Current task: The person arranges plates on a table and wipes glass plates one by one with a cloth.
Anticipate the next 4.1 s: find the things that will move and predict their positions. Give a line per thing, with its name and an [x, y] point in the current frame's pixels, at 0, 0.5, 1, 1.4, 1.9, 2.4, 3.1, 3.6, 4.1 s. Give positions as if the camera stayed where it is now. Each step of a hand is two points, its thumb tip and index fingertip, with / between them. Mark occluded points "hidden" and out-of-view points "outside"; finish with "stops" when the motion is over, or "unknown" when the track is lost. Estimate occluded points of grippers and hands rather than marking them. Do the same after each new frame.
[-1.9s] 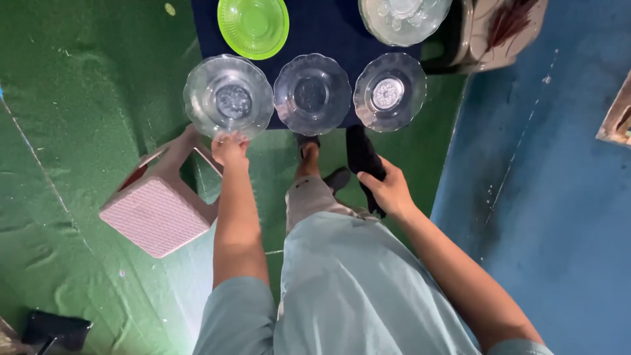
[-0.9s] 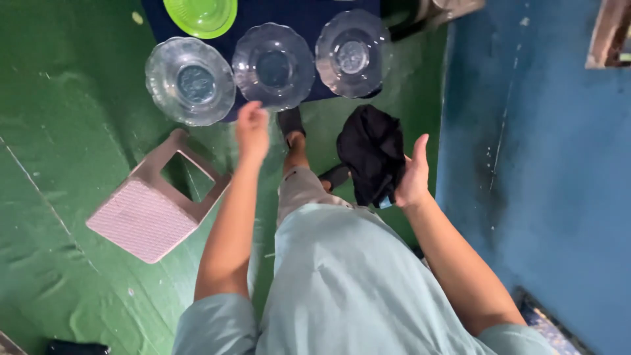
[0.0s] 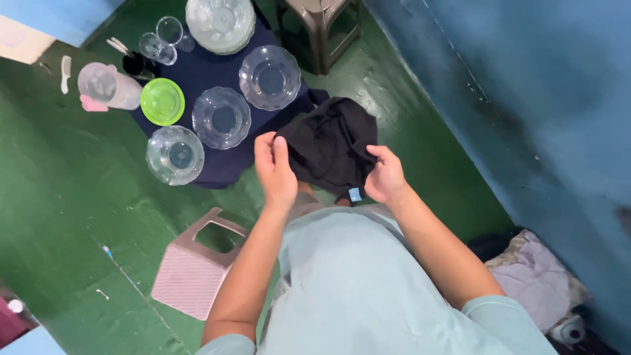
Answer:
black cloth: [330, 145] [339, 156] [338, 166] [330, 142] [287, 132] [328, 152] [302, 137] [326, 144] [304, 117]
left hand: [281, 140]/[283, 138] [294, 150]/[286, 138] [337, 175]/[344, 148] [294, 141]/[297, 132] [239, 111]/[241, 104] [315, 195]/[281, 134] [324, 149]/[326, 136] [274, 152]/[277, 139] [254, 138]/[256, 116]
right hand: [371, 146]/[351, 144] [359, 168]/[355, 143] [340, 169]/[332, 162] [374, 146]/[366, 136] [325, 172]/[320, 127] [332, 120]/[326, 115] [331, 170]/[332, 131] [360, 125]/[352, 120] [350, 110]/[344, 102]

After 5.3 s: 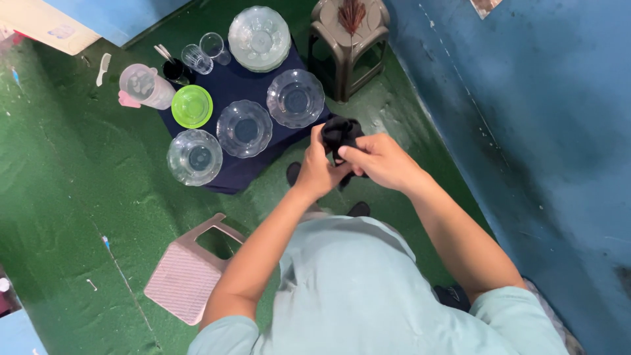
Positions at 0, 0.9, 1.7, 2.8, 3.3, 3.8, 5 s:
black cloth: [341, 136] [362, 180] [347, 156] [330, 70] [335, 42] [340, 22] [260, 207]
patterned scalloped glass plate: [259, 36] [259, 36] [259, 36] [244, 1] outside outside [203, 265]
left hand: [356, 160]/[335, 125] [323, 170]/[353, 161] [334, 154]/[344, 147] [264, 56]/[262, 43] [267, 38]/[266, 31] [314, 77]/[326, 61] [240, 250]/[255, 210]
right hand: [344, 152]/[350, 167] [373, 181]/[359, 163] [341, 169]/[345, 136] [326, 74]/[331, 56] [339, 50]/[340, 23] [330, 67]/[340, 8] [270, 218]/[253, 182]

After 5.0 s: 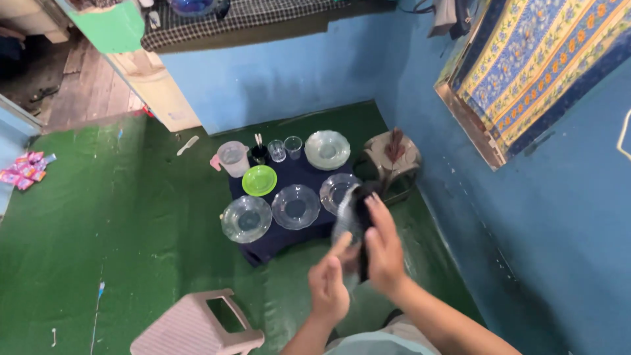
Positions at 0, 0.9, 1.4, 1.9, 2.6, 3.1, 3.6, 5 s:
black cloth: [364, 225] [462, 206] [448, 202] [394, 214] [404, 214] [415, 262] [408, 267] [428, 257]
patterned scalloped glass plate: [350, 225] [503, 195] [488, 182] [417, 170] [408, 190] [396, 201] [378, 214] [398, 210]
left hand: [332, 259]/[344, 239] [434, 231]/[437, 224] [416, 224]/[422, 211] [368, 208]/[378, 193] [411, 230]/[404, 208] [417, 262]/[411, 226] [330, 232]/[363, 205] [329, 227]/[352, 205]
right hand: [368, 235]/[366, 206] [466, 220]/[463, 193] [450, 215]/[449, 187] [401, 234]/[401, 210] [415, 214]/[399, 197] [418, 229]/[399, 231] [394, 240]/[382, 244] [414, 230]/[406, 226]

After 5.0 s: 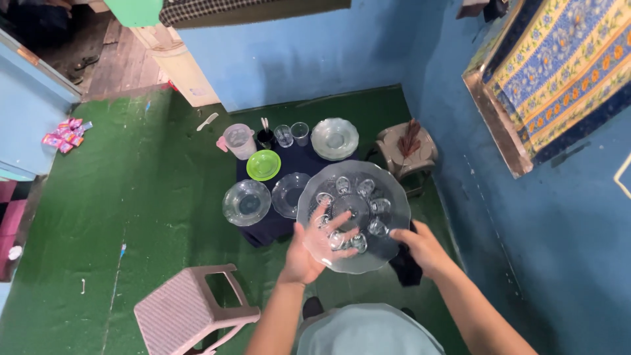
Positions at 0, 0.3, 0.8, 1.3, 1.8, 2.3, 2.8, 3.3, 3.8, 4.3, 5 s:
black cloth: [404, 261] [411, 198] [365, 186] [367, 189] [376, 194] [375, 194] [371, 192] [375, 195] [378, 195] [371, 196] [367, 209]
patterned scalloped glass plate: [353, 217] [357, 211] [362, 207] [360, 208] [363, 218] [364, 220] [361, 217] [367, 222] [366, 223] [375, 231] [362, 225]
left hand: [291, 221]/[326, 199] [317, 224]/[326, 194] [330, 214]/[333, 188] [328, 215]/[331, 191] [334, 223]/[337, 200] [334, 224]/[334, 200] [331, 224]/[331, 201] [335, 224]/[338, 203] [336, 223]/[339, 202] [343, 229]/[343, 206] [332, 229]/[331, 207]
right hand: [394, 231]/[387, 226] [393, 229]/[413, 186] [361, 218]/[362, 185] [358, 220]/[365, 186] [364, 225]/[371, 192] [362, 225]/[370, 192] [361, 225]/[366, 193] [364, 232]/[365, 198] [364, 223]/[372, 190] [356, 233]/[364, 197] [362, 249]/[363, 214]

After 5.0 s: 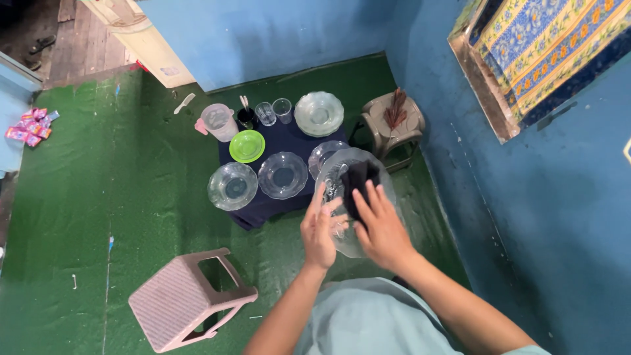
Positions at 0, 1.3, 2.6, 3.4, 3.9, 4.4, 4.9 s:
black cloth: [360, 185] [341, 198] [348, 188] [355, 183] [358, 174] [363, 172] [336, 185]
patterned scalloped glass plate: [355, 202] [360, 200] [369, 199] [359, 196] [354, 194] [357, 196] [345, 196]
left hand: [324, 209]/[323, 186] [330, 215]/[327, 191] [346, 218]/[340, 192] [336, 205]/[330, 183] [336, 197]/[329, 179] [337, 198]/[332, 179] [320, 200]/[316, 185]
right hand: [357, 226]/[356, 191] [346, 241]/[342, 208] [347, 225]/[347, 190] [357, 220]/[352, 190] [358, 206]/[356, 175] [360, 202]/[358, 170] [347, 216]/[334, 187]

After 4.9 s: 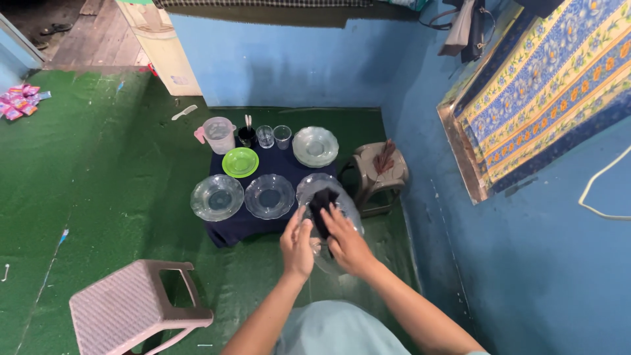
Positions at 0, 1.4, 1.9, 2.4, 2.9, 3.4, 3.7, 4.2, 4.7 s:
black cloth: [323, 210] [354, 178] [322, 212] [345, 218] [321, 210] [333, 231] [333, 213] [343, 213] [358, 238]
patterned scalloped glass plate: [330, 223] [329, 214] [331, 214] [314, 198] [327, 208] [325, 204] [336, 203] [334, 213] [344, 215]
left hand: [306, 222]/[304, 208] [297, 216]/[320, 207] [320, 224]/[320, 231] [273, 210]/[300, 193] [303, 225]/[324, 226] [297, 217]/[319, 207] [318, 225]/[327, 231] [319, 234]/[329, 239] [322, 234]/[336, 218]
right hand: [329, 243]/[321, 212] [347, 208]/[353, 173] [334, 231]/[325, 200] [336, 237]/[346, 209] [326, 226]/[322, 198] [330, 244]/[337, 217] [334, 233]/[337, 206] [335, 221]/[341, 189] [370, 202]/[354, 199]

